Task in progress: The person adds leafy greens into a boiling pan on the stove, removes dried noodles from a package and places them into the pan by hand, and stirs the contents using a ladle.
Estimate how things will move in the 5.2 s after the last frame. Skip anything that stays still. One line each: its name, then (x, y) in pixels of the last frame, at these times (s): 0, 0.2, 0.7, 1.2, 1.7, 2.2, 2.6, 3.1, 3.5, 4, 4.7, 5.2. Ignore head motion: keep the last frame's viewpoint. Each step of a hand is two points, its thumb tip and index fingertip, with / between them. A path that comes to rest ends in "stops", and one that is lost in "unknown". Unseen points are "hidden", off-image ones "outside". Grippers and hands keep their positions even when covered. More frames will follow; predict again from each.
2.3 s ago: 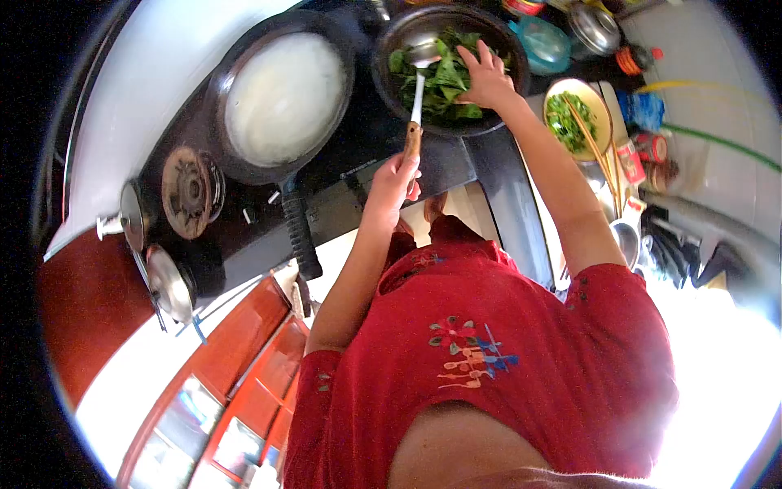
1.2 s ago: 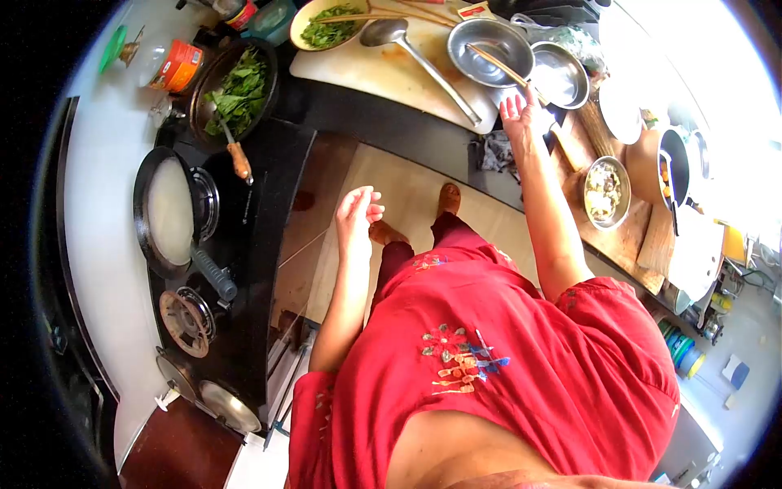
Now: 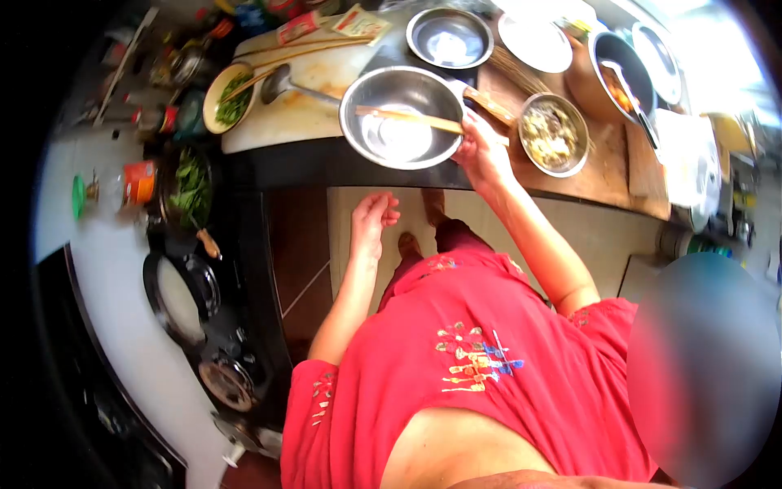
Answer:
stainless steel bowl: (402, 117) (452, 174) (590, 242) (665, 289) (712, 283) (725, 269) (733, 245) (731, 215) (722, 195) (715, 188) stops
pair of wooden chopsticks: (428, 121) (473, 185) (604, 258) (665, 303) (709, 297) (724, 279) (737, 255) (736, 221) (725, 198) (721, 199) (716, 194) hidden
left hand: (385, 197)/(390, 195) (406, 225)/(410, 224) (520, 245)/(520, 241) (656, 292)/(660, 274) (713, 276)/(714, 264) (726, 266)/(726, 258) (731, 247)/(729, 236) (731, 222)/(728, 217) (725, 223)/(722, 220) (727, 220)/(725, 217) (726, 230)/(724, 227) (707, 271)/(704, 266)
right hand: (466, 122)/(455, 109) (510, 193)/(503, 176) (623, 271)/(620, 252) (670, 317)/(669, 306) (710, 309)/(707, 305) (725, 288)/(723, 285) (739, 261)/(737, 256) (738, 223)/(736, 220) (727, 195)/(726, 192) (725, 200)/(724, 201) (726, 207)/(722, 206) (729, 225)/(725, 227)

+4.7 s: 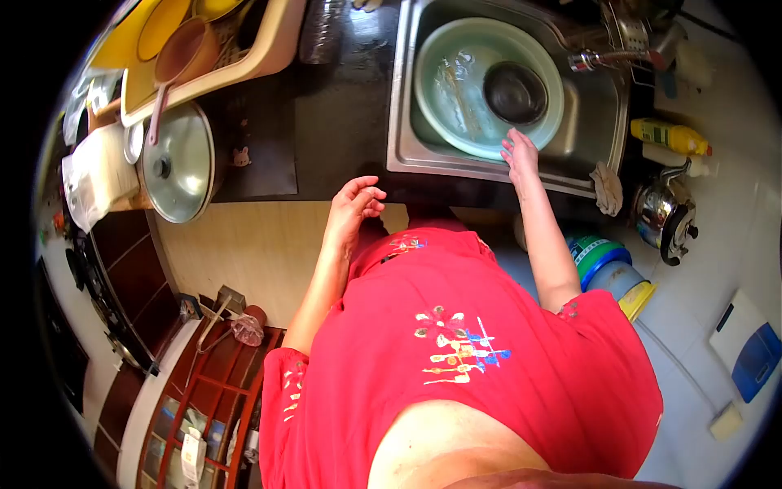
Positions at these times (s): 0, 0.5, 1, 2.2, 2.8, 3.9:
left hand: (371, 188)/(375, 180) (235, 282)/(238, 271) (199, 322)/(200, 315) (130, 309)/(131, 305) (126, 309)/(127, 305) (90, 277)/(91, 274)
right hand: (512, 129)/(510, 130) (232, 188)/(240, 193) (165, 304)/(154, 286) (95, 275)/(102, 276) (91, 230)/(88, 222) (93, 198)/(89, 194)

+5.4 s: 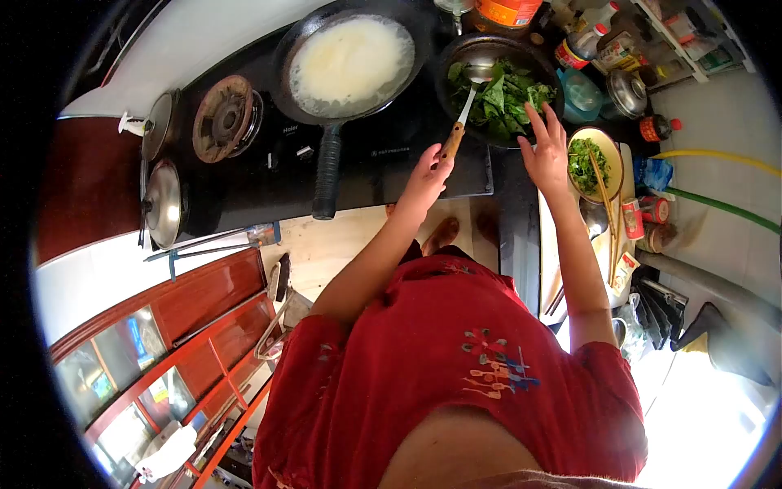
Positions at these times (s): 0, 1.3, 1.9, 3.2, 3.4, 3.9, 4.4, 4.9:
metal spatula with wooden handle: (467, 108) (453, 75) (441, 78) (432, 100) (436, 106) (418, 101) (302, 97) (296, 102)
leafy greens: (503, 98) (495, 94) (496, 93) (536, 80) (540, 77) (546, 74) (553, 63) (549, 67)
left hand: (450, 156)/(437, 145) (436, 137)/(429, 143) (434, 133)/(429, 140) (426, 146)/(431, 160) (431, 151)/(437, 165) (425, 173)/(425, 175) (312, 194)/(321, 184) (306, 194)/(316, 185)
right hand: (524, 137)/(528, 106) (504, 108)/(507, 81) (514, 93)/(522, 78) (554, 82)/(556, 76) (558, 80)/(559, 73) (562, 78)/(562, 71) (563, 69)/(565, 63) (558, 71)/(559, 65)

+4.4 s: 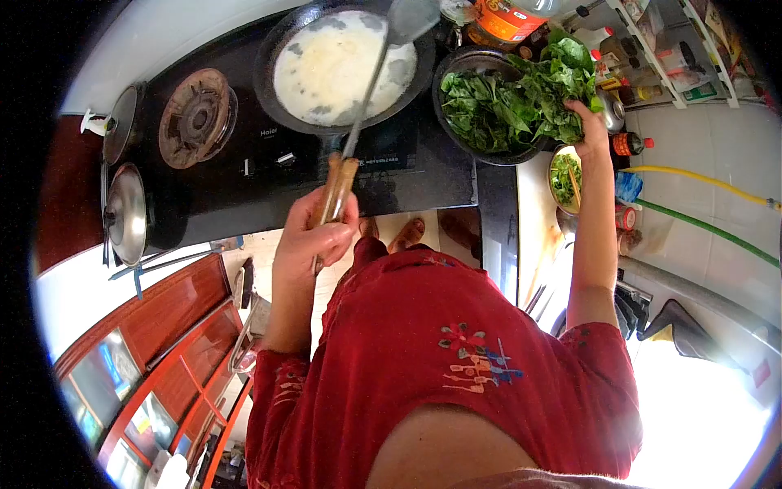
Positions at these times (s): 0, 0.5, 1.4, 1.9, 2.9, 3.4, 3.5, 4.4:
metal spatula with wooden handle: (358, 125) (349, 127) (329, 116) (218, 145) (207, 137) (234, 119) (243, 112) (330, 69)
leafy greens: (552, 88) (549, 91) (562, 68) (417, 7) (350, 40) (344, 57) stops
left hand: (345, 230)/(348, 216) (333, 228)/(339, 216) (324, 211)/(327, 198) (232, 228)/(242, 210) (210, 209)/(224, 195) (237, 194)/(251, 180) (245, 190)/(258, 177) (334, 137)/(332, 137)
right hand: (568, 101)/(569, 93) (563, 102)/(563, 95) (571, 82)/(572, 77) outside outside/(337, 9) (331, 5)/(353, 4) outside (500, 118)/(493, 96)

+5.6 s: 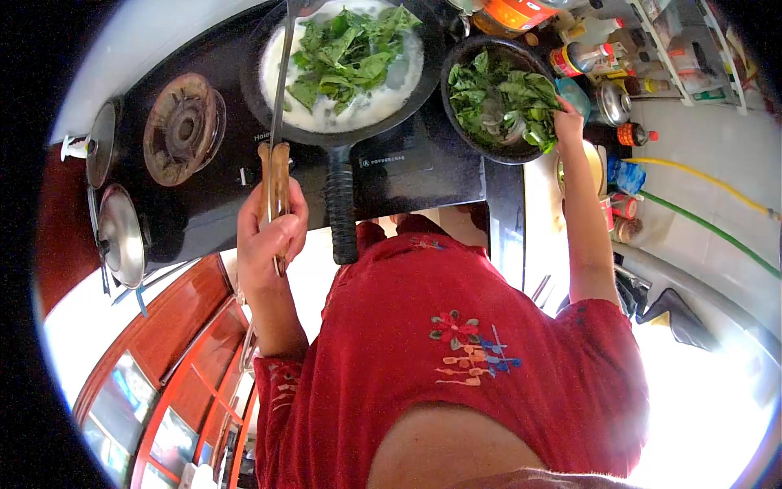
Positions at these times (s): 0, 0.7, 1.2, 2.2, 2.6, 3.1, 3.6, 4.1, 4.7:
metal spatula with wooden handle: (277, 120) (240, 140) (255, 127) (317, 74) (335, 69) (339, 73) (348, 71) (345, 73) (349, 68)
leafy greens: (525, 104) (378, 40) (350, 63) (350, 63) (350, 63) (350, 63) (350, 63) (470, 123) (509, 131)
left hand: (291, 218)/(298, 197) (258, 232)/(267, 208) (269, 216)/(277, 192) (327, 174)/(322, 163) (344, 168)/(337, 159) (352, 174)/(345, 160) (362, 169)/(351, 159) (358, 170)/(346, 156) (363, 161)/(350, 148)
right hand: (552, 111)/(553, 96) (361, 22)/outside (512, 53)/(502, 51) (491, 97)/(491, 76) (464, 123)/(463, 71) (487, 98)/(496, 80) (505, 122)/(508, 109) (486, 135)/(468, 112) (502, 127)/(510, 107)

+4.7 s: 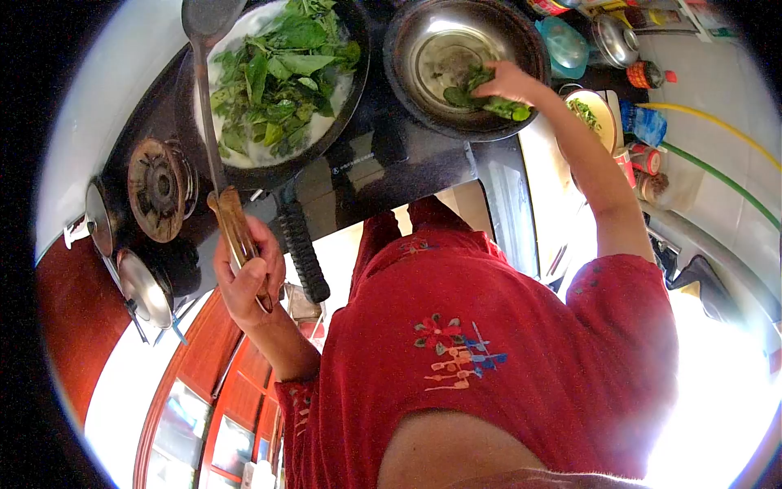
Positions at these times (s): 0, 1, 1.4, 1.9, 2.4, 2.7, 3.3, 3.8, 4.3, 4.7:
metal spatula with wooden handle: (213, 153) (205, 177) (196, 193) (183, 217) (184, 227) (199, 217) (319, 154) (407, 139) (425, 153) (405, 228)
large dark-rimmed metal basin: (466, 67) (466, 67) (466, 67) (466, 67) (466, 67) (466, 67) (466, 67) (474, 66) (486, 66) (507, 184)
leafy greens: (486, 98) (504, 62) (505, 56) (504, 50) (276, 77) stops
left hand: (254, 262)/(257, 227) (252, 280)/(256, 243) (243, 289)/(249, 254) (233, 302)/(234, 270) (234, 308)/(234, 275) (247, 294)/(243, 268) (325, 274)/(326, 248) (388, 249)/(392, 233) (386, 287)/(393, 261) (346, 336)/(354, 303)
right hand: (476, 96)/(484, 66) (489, 46)/(486, 46) (487, 40)/(505, 34) (477, 35)/(499, 26) (202, 66)/(232, 11) outside/(263, 7) (525, 121)/(512, 133) (505, 113)/(494, 129) (525, 130)/(520, 139) (525, 243)/(517, 244)

